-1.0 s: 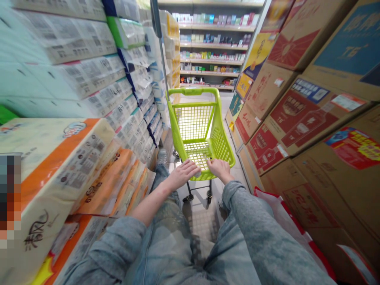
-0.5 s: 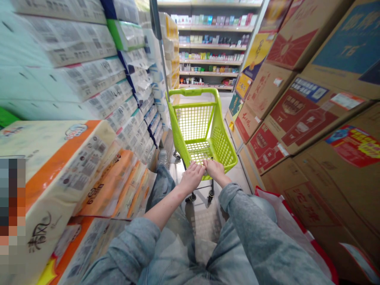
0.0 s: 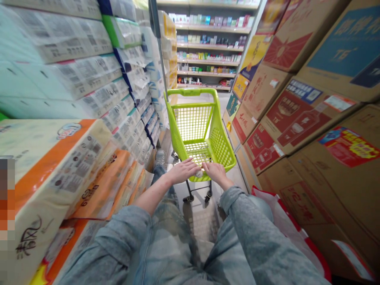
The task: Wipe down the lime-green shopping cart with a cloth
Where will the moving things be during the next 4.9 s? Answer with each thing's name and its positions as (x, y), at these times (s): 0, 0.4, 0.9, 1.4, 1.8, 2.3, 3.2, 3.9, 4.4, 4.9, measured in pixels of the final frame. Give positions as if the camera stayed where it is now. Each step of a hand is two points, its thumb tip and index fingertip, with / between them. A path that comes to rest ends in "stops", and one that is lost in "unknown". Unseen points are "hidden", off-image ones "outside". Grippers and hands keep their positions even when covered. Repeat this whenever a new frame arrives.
small grey-white cloth: (199, 172) (195, 171) (190, 160) (205, 174) (200, 165) (204, 165) (206, 167) (200, 160) (201, 160) (203, 163)
left hand: (196, 173)/(201, 170) (191, 169)/(198, 169) (189, 161)/(194, 159) (202, 176)/(206, 171) (199, 165)/(203, 161) (204, 166)/(205, 161) (203, 168)/(208, 162) (198, 161)/(203, 155) (198, 161)/(201, 156) (201, 168)/(202, 166)
right hand: (203, 164)/(205, 169) (202, 164)/(205, 170) (202, 164)/(205, 170) (210, 165)/(211, 170) (212, 165)/(214, 171) (207, 167)/(208, 170) (211, 169)/(212, 175) stops

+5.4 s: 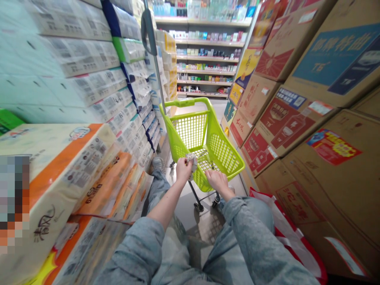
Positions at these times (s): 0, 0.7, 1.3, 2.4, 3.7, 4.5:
small grey-white cloth: (192, 162) (189, 154) (196, 157) (187, 149) (189, 154) (198, 162)
left hand: (191, 160)/(190, 164) (190, 150)/(187, 155) (198, 155)/(192, 156) (190, 145)/(186, 147) (190, 151)/(188, 153) (200, 158)/(195, 161)

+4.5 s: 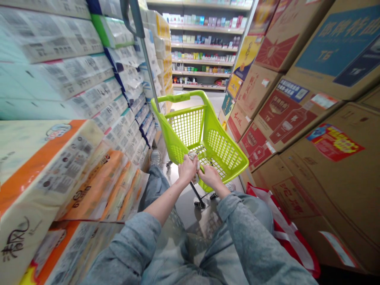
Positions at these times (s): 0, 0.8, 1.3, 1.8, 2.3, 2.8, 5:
small grey-white cloth: (194, 160) (195, 171) (193, 169) (193, 168) (195, 169) (192, 166) (196, 174)
left hand: (196, 156)/(191, 159) (197, 168)/(197, 170) (194, 173)/(195, 172) (194, 172)/(196, 166) (195, 171)/(198, 166) (192, 172)/(196, 168) (197, 181)/(201, 175)
right hand: (199, 169)/(200, 172) (202, 156)/(198, 169) (202, 156)/(196, 163) (199, 157)/(195, 167) (203, 155)/(197, 162) stops

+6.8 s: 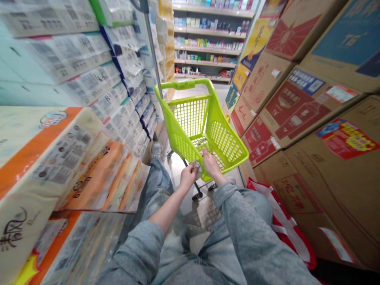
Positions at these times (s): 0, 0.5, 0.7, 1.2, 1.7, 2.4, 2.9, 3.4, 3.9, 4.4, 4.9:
small grey-white cloth: (196, 168) (196, 168) (195, 168) (195, 170) (192, 163) (191, 165) (190, 160) (191, 160) (191, 160) (190, 160) (193, 164)
left hand: (197, 167)/(198, 164) (196, 168)/(199, 166) (194, 167)/(197, 164) (196, 171)/(196, 167) (191, 160)/(190, 159) (193, 161)/(194, 162) (189, 158)/(191, 158) (189, 161)/(193, 159) (189, 160)/(193, 156) (189, 160)/(192, 156) (193, 163)/(196, 162)

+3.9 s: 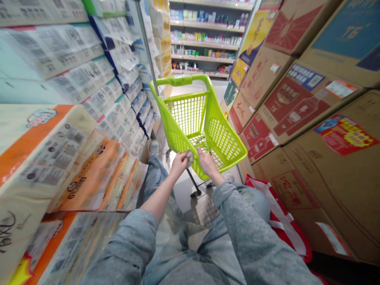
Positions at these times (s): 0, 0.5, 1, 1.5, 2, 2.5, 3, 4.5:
small grey-white cloth: (189, 158) (188, 158) (191, 162) (186, 156) (185, 152) (182, 144) (193, 146) (202, 144)
left hand: (187, 158)/(191, 154) (187, 159)/(190, 154) (191, 162)/(194, 160) (183, 154)/(183, 151) (185, 151)/(186, 149) (183, 144)/(183, 143) (193, 148)/(196, 144) (197, 144)/(202, 142)
right hand: (198, 148)/(197, 162) (197, 148)/(196, 161) (198, 148)/(196, 161) (197, 148)/(196, 161) (197, 148)/(196, 162) (197, 149)/(196, 162) (198, 149)/(195, 161) (215, 158)/(222, 167)

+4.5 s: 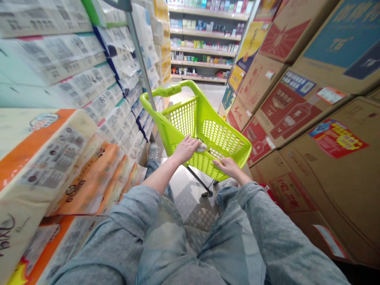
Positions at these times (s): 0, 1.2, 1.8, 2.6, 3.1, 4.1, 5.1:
lime-green shopping cart: (196, 135) (190, 140) (190, 140) (193, 142) (198, 142) (199, 139) (194, 140)
small grey-white cloth: (201, 147) (182, 143) (195, 153) (181, 146) (185, 144) (185, 141) (166, 139)
left hand: (196, 148)/(201, 145) (178, 144)/(183, 140) (190, 155)/(195, 150) (178, 146)/(181, 142) (181, 145)/(184, 141) (182, 141)/(186, 138) (162, 142)/(159, 143)
right hand: (213, 161)/(220, 170) (212, 164)/(220, 171) (214, 167)/(223, 174) (213, 164)/(217, 172) (207, 159)/(210, 168) (206, 157)/(212, 167) (201, 160)/(208, 170)

